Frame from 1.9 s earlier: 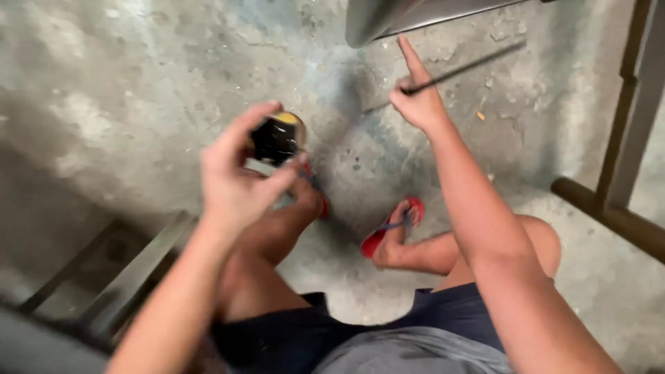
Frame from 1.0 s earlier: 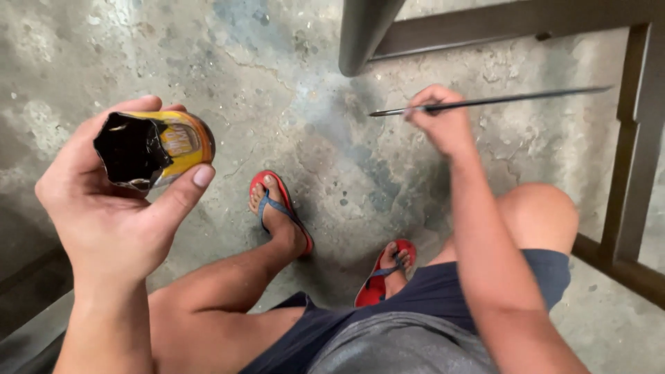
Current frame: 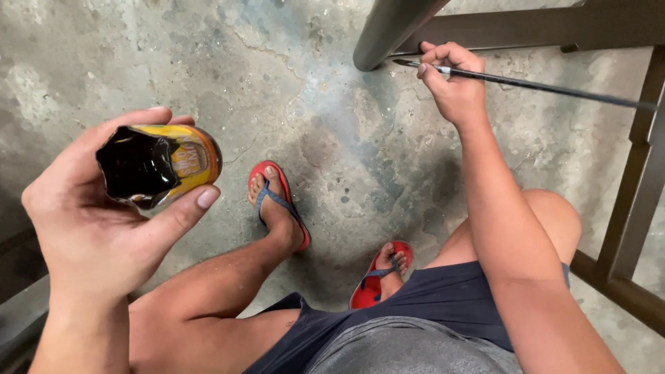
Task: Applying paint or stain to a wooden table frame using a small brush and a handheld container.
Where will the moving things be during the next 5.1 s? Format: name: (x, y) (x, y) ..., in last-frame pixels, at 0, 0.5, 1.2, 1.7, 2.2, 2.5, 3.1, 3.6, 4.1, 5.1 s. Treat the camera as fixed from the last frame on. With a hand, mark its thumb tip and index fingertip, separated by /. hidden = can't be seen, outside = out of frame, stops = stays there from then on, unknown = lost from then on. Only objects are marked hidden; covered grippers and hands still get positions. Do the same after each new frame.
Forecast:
small yellow cut can of dark stain: (159, 165) (176, 168) (174, 176) (176, 179) (177, 179) (178, 180) (178, 182) (177, 183) (179, 181) (188, 183)
long black-handled paintbrush: (528, 84) (514, 89) (517, 76) (519, 75) (516, 76) (516, 74) (517, 76) (516, 77) (515, 86) (536, 85)
left hand: (215, 187)/(159, 122) (230, 191)/(176, 128) (230, 198)/(174, 133) (231, 198)/(177, 134) (230, 198)/(178, 137) (232, 198)/(179, 138) (232, 200)/(181, 140) (230, 200)/(182, 139) (232, 199)/(185, 138) (236, 203)/(190, 140)
right hand: (422, 63)/(423, 64) (417, 64)/(418, 64) (419, 53)/(420, 60) (419, 51)/(420, 60) (418, 50)/(420, 60) (418, 52)/(420, 60) (420, 51)/(420, 61) (419, 50)/(420, 59) (415, 54)/(415, 62) (449, 40)/(442, 49)

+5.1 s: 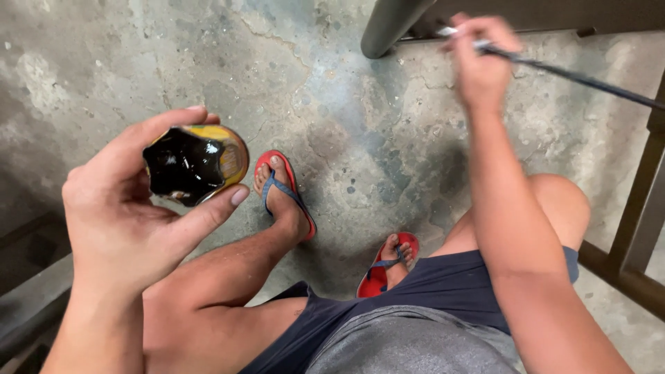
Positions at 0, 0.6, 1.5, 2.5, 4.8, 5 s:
small yellow cut can of dark stain: (195, 164) (242, 144) (222, 101) (209, 43) (301, 119) (307, 123)
long black-handled paintbrush: (551, 70) (609, 157) (457, 24) (507, 98) (643, 70) (634, 84)
left hand: (244, 186)/(198, 120) (275, 176)/(256, 103) (250, 129)/(234, 69) (236, 79)/(214, 16) (293, 151)/(325, 90) (298, 151)/(328, 96)
right hand: (461, 24)/(453, 33) (503, 88)/(510, 89) (434, 58)/outside (436, 104)/(434, 103) (560, 63)/(560, 77) (559, 74)/(560, 86)

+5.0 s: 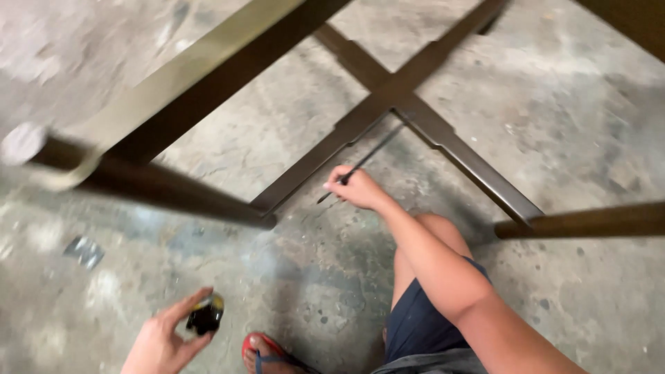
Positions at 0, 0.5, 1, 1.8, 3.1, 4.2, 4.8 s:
small yellow cut can of dark stain: (206, 314) (186, 296) (188, 297) (184, 301) (171, 316) (173, 321) (176, 321)
long black-handled paintbrush: (361, 163) (387, 165) (257, 262) (250, 265) (296, 188) (276, 211) (284, 214)
left hand: (210, 335)/(210, 290) (208, 308)/(188, 277) (195, 312)/(173, 272) (192, 319)/(171, 278) (187, 326)/(168, 292) (189, 335)/(170, 298) (190, 336)/(173, 299)
right hand: (326, 185)/(333, 188) (300, 193)/(306, 195) (211, 289)/(214, 282) (186, 300)/(198, 299) (251, 192)/(252, 173) (183, 181)/(189, 173) (188, 180)/(191, 175)

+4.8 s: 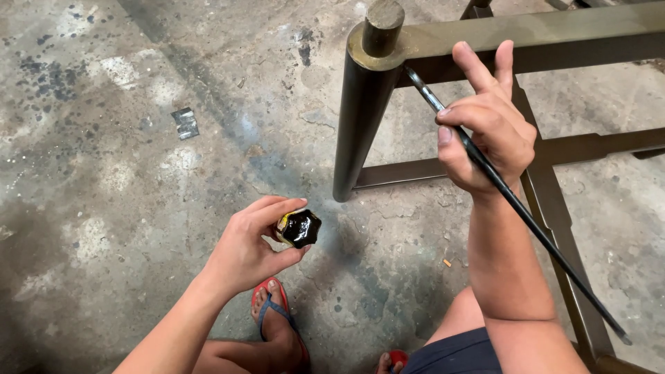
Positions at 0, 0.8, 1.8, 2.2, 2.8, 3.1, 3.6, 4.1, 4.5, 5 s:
long black-handled paintbrush: (515, 203) (519, 207) (518, 213) (517, 212) (520, 216) (525, 215) (544, 199) (542, 217) (534, 221) (534, 215)
right hand: (447, 123)/(441, 120) (448, 123)/(440, 125) (434, 142)/(432, 131) (434, 142)/(430, 130) (431, 144)/(428, 135) (431, 144)/(428, 136) (470, 126)/(463, 118) (454, 120)/(450, 114) (449, 123)/(445, 114) (452, 120)/(444, 113)

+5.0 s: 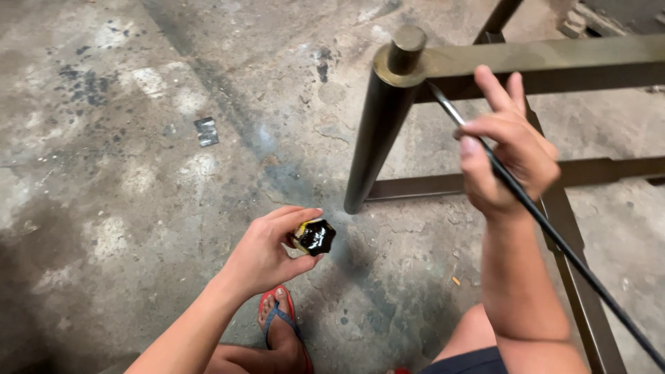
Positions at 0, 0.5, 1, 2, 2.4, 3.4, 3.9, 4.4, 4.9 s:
small yellow cut can of dark stain: (314, 236) (322, 231) (334, 227) (337, 222) (336, 222) (329, 227) (400, 253) (484, 283) (582, 319)
long black-handled paintbrush: (547, 225) (494, 242) (464, 241) (467, 207) (466, 204) outside outside outside outside
left hand: (316, 255)/(323, 216) (322, 252)/(327, 211) (330, 246)/(339, 202) (333, 242)/(341, 200) (335, 244)/(341, 201) (335, 218)/(333, 213) unknown
right hand: (469, 135)/(462, 128) (425, 240)/(432, 232) (390, 245)/(398, 237) (410, 205)/(417, 206) (422, 204)/(427, 204) outside outside outside outside

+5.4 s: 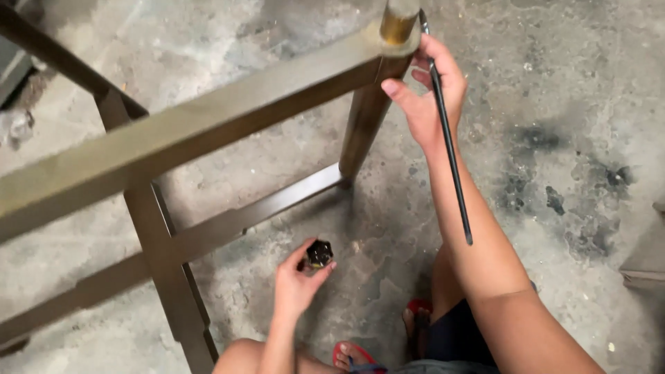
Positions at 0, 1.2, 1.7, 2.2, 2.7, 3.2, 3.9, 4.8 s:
small yellow cut can of dark stain: (319, 253) (332, 266) (333, 267) (331, 263) (332, 264) (330, 267) stops
long black-handled paintbrush: (445, 125) (437, 152) (447, 152) (529, 135) (446, 188) (428, 192) (421, 189) (419, 189)
left hand: (333, 266)/(316, 242) (350, 277)/(328, 249) (350, 277)/(329, 249) (348, 274)/(327, 248) (348, 275)/(329, 247) (346, 277)/(325, 250) stops
right hand: (385, 85)/(416, 40) (386, 90)/(399, 61) (392, 83)/(399, 69) (516, 77)/(470, 52) (408, 130)/(417, 119) (395, 130)/(395, 120) (398, 119)/(387, 120) (397, 119)/(387, 119)

